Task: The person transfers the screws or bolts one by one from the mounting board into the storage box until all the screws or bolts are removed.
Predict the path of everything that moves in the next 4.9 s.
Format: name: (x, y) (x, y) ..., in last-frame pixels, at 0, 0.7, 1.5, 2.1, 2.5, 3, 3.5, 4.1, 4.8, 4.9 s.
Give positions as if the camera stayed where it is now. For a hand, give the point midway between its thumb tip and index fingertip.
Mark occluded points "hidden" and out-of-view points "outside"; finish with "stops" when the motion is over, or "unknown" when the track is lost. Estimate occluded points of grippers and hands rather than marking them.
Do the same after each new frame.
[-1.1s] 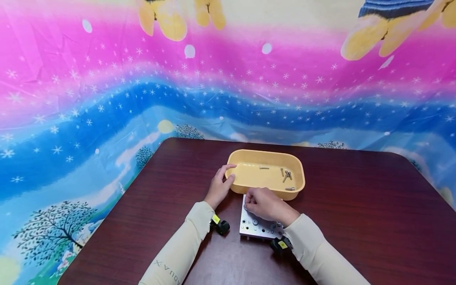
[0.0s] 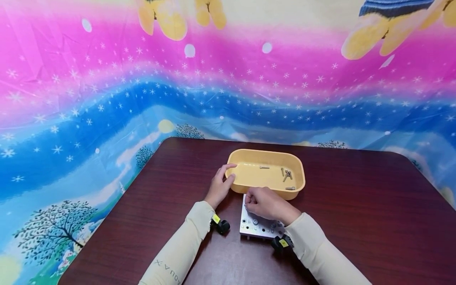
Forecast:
small metal screw: (246, 206) (246, 206) (246, 206) (246, 206) (247, 203) (253, 194) (259, 186) (265, 173) (271, 173) (271, 174)
right hand: (249, 206) (249, 203) (250, 206) (250, 205) (251, 201) (259, 192) (264, 187) (272, 173) stops

